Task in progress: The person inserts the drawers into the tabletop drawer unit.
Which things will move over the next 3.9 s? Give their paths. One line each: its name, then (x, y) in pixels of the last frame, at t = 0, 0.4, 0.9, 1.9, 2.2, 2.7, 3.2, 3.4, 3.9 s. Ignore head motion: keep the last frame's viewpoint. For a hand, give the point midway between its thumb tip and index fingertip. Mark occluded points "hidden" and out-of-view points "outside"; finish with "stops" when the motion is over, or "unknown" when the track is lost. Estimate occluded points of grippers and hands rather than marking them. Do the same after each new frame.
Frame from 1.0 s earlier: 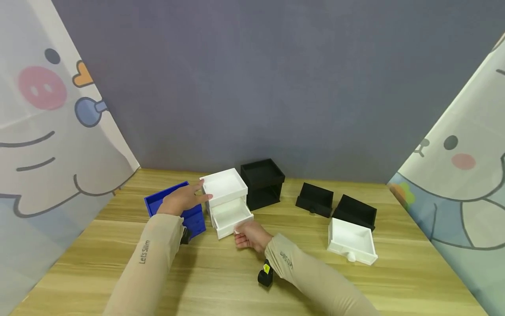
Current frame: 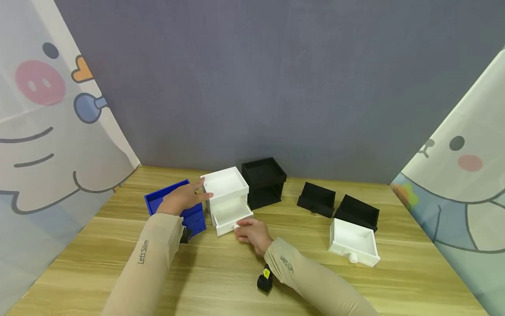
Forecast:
right hand: (232, 232) (231, 227) (228, 222) (226, 220) (226, 221) (261, 239) (314, 256) (322, 260) (353, 273)

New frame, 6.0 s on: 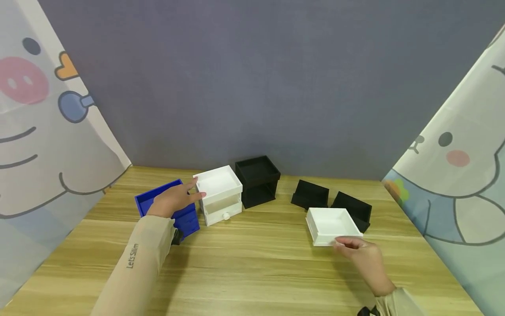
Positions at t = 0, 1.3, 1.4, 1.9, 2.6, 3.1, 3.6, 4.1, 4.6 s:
white drawer with knob: (332, 226) (244, 215) (241, 216) (232, 216) (229, 214) stops
right hand: (338, 249) (250, 235) (246, 235) (236, 234) (230, 232) (231, 232) (234, 231) (234, 231) (231, 227)

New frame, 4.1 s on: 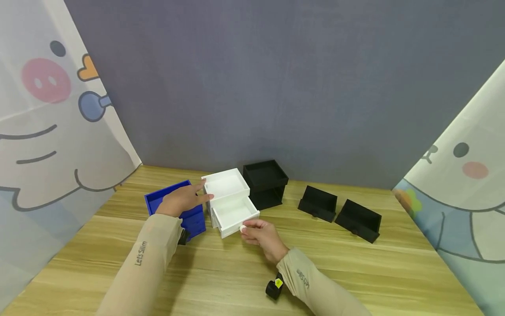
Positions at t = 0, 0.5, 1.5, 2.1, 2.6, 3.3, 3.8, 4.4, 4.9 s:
white drawer with knob: (235, 215) (234, 214) (230, 210) (230, 210) (229, 211) (230, 208) (235, 205) stops
right hand: (239, 233) (237, 228) (231, 219) (230, 216) (228, 213) (227, 210) (262, 209) (323, 220) (322, 221)

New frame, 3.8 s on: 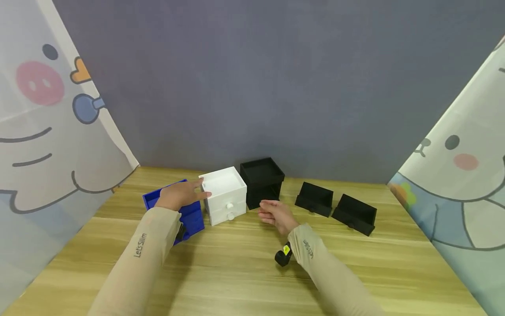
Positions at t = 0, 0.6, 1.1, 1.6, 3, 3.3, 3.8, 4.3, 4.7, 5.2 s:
black drawer with knob: (315, 199) (315, 199) (315, 199) (315, 198) (297, 219) (292, 223) (283, 220) (275, 215) (273, 212) (271, 211)
left hand: (203, 188) (231, 169) (246, 175) stops
right hand: (260, 206) (319, 215) (319, 216) (314, 212) (301, 236) (296, 242) (287, 240) (279, 234) (276, 229) (275, 227)

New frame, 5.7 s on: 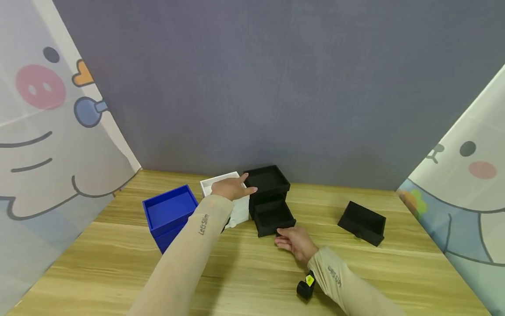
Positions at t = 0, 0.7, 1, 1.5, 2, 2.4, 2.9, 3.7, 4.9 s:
black drawer with knob: (274, 217) (272, 216) (271, 215) (271, 212) (268, 210) (268, 210) (266, 209) (267, 214) (267, 214)
right hand: (277, 236) (275, 235) (277, 233) (273, 225) (272, 221) (271, 218) (269, 214) (303, 230) (367, 240)

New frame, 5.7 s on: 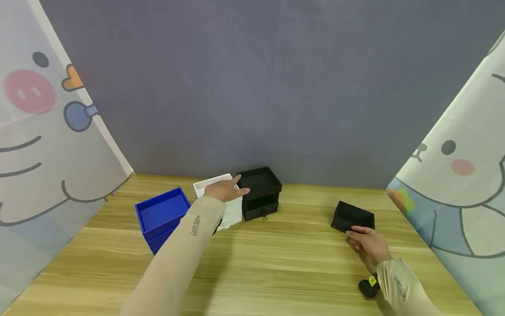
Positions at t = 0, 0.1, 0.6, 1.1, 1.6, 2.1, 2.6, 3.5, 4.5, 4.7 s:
black drawer with knob: (353, 219) (354, 219) (344, 219) (332, 219) (315, 214) (293, 212) (278, 211) (266, 212) stops
right hand: (351, 235) (354, 235) (355, 236) (342, 233) (327, 227) (305, 225) (288, 225) (271, 226) (274, 223) (274, 223)

